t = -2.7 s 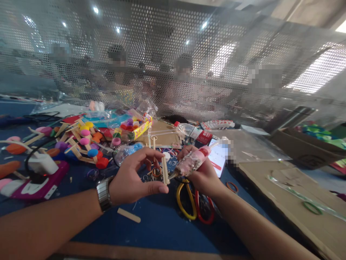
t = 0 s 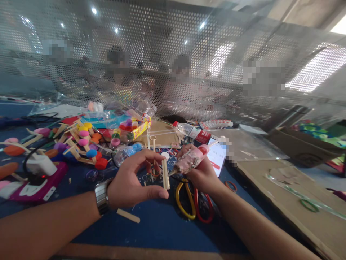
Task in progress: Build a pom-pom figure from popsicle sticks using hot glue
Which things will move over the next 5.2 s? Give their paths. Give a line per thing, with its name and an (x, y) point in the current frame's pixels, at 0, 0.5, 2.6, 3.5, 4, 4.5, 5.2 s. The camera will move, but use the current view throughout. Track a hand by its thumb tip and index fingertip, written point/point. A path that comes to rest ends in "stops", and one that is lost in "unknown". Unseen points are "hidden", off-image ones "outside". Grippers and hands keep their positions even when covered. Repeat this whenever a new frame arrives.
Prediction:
pink hot glue gun: (190, 160) (190, 160) (192, 156) (192, 155) (193, 155) (193, 154) (203, 151)
bundle of popsicle sticks: (165, 174) (166, 175) (168, 181) (168, 181) (169, 182) (169, 182) (165, 168)
single popsicle stick: (154, 146) (155, 147) (156, 155) (156, 156) (157, 157) (157, 157) (150, 146)
left hand: (171, 199)/(165, 160) (170, 202)/(166, 161) (174, 211)/(168, 165) (173, 212)/(169, 165) (174, 212)/(169, 165) (174, 212)/(170, 166) (166, 187)/(165, 152)
right hand: (173, 165)/(182, 159) (173, 165)/(182, 159) (177, 162)/(186, 160) (182, 164)/(185, 157) unknown

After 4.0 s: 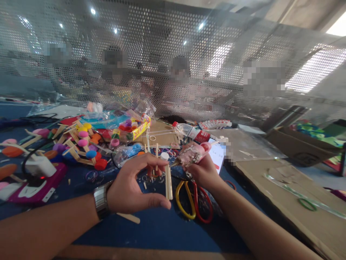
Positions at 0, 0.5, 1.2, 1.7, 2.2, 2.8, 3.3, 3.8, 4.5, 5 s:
pink hot glue gun: (192, 155) (192, 154) (202, 151) (206, 167) (201, 185) (208, 169) (212, 172) (203, 177) (200, 180) (200, 182)
bundle of popsicle sticks: (169, 182) (169, 183) (165, 169) (174, 194) (174, 200) (172, 192) (169, 177) (169, 172) stops
single popsicle stick: (157, 157) (157, 157) (150, 147) (167, 169) (168, 170) (178, 166) (181, 169) (175, 170) (173, 171) (173, 173)
left hand: (174, 212)/(169, 166) (174, 213)/(170, 166) (166, 188)/(165, 153) (172, 226)/(180, 176) (168, 235)/(186, 181) (169, 223)/(181, 173) (168, 204)/(174, 158) (170, 196)/(171, 155) (172, 192)/(169, 154) (174, 195)/(170, 156)

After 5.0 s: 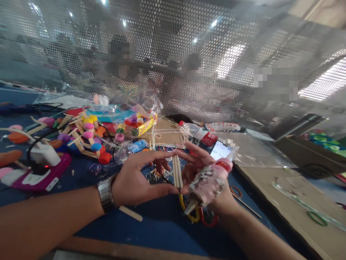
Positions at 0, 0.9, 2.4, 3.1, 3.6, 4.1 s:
pink hot glue gun: (210, 184) (207, 187) (208, 173) (192, 148) (193, 145) (191, 141)
bundle of popsicle sticks: (176, 172) (176, 173) (175, 168) (161, 148) (157, 143) (157, 145)
left hand: (180, 195)/(179, 154) (181, 196)/(175, 157) (179, 188)/(173, 156) (165, 150)/(161, 146) (155, 141)/(158, 151) (161, 147)/(159, 141)
right hand: (181, 190)/(187, 145) (180, 190)/(187, 147) (181, 183)/(183, 145) (186, 168)/(186, 153) (185, 166)/(186, 151) (184, 153)/(185, 140)

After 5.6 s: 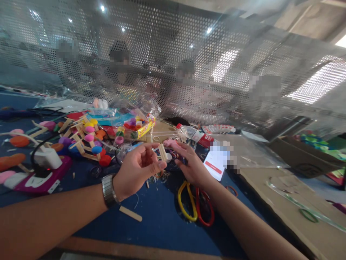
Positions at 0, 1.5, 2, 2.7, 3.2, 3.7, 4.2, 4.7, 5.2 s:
bundle of popsicle sticks: (163, 153) (173, 169) (171, 172) (173, 187) (175, 218) (175, 211) (169, 174) (165, 168) (158, 152)
stick figure with white and orange pom-poms: hidden (157, 156) (157, 156) (157, 156) (157, 156) (156, 157) (157, 155) (160, 164) (172, 170)
left hand: (169, 162)/(160, 147) (176, 183)/(172, 162) (178, 187)/(172, 162) (180, 211)/(177, 176) (176, 255)/(183, 205) (178, 242)/(182, 197) (168, 189)/(176, 164) (170, 182)/(170, 158) (164, 159)/(157, 142)
right hand: (175, 160)/(169, 147) (177, 170)/(171, 174) (175, 172)/(170, 173) (180, 167)/(174, 152) (172, 163)/(168, 158) (169, 168)/(163, 160) (167, 169)/(163, 162) (168, 167)/(166, 158) (180, 156)/(177, 145)

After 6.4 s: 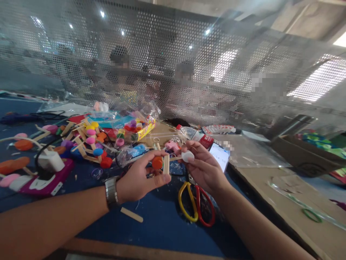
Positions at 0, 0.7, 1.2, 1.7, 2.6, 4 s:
pink hot glue gun: (173, 147) (174, 149) (176, 149) (183, 153) (205, 166) (200, 169)
bundle of popsicle sticks: (166, 165) (169, 171) (178, 203) (179, 202) (183, 216) (183, 216)
stick figure with white and orange pom-poms: (173, 159) (158, 170) (161, 166) (159, 160) (163, 161) (163, 162)
left hand: (172, 175)/(168, 156) (175, 186)/(172, 160) (183, 232)/(189, 188) (183, 228)/(193, 187) (182, 237)/(202, 206) (187, 231)/(196, 205)
right hand: (187, 157)/(187, 143) (177, 156)/(175, 150) (179, 156)/(178, 145) unknown

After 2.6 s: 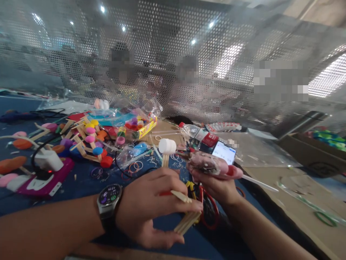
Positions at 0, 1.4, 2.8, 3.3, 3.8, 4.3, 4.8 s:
left hand: (186, 243)/(208, 211) (191, 237)/(201, 209) stops
right hand: (189, 170)/(185, 162) (185, 172)/(178, 167) (184, 171)/(178, 166) (185, 171)/(178, 165) (184, 172)/(177, 165) (185, 173)/(175, 168) (186, 173)/(177, 170)

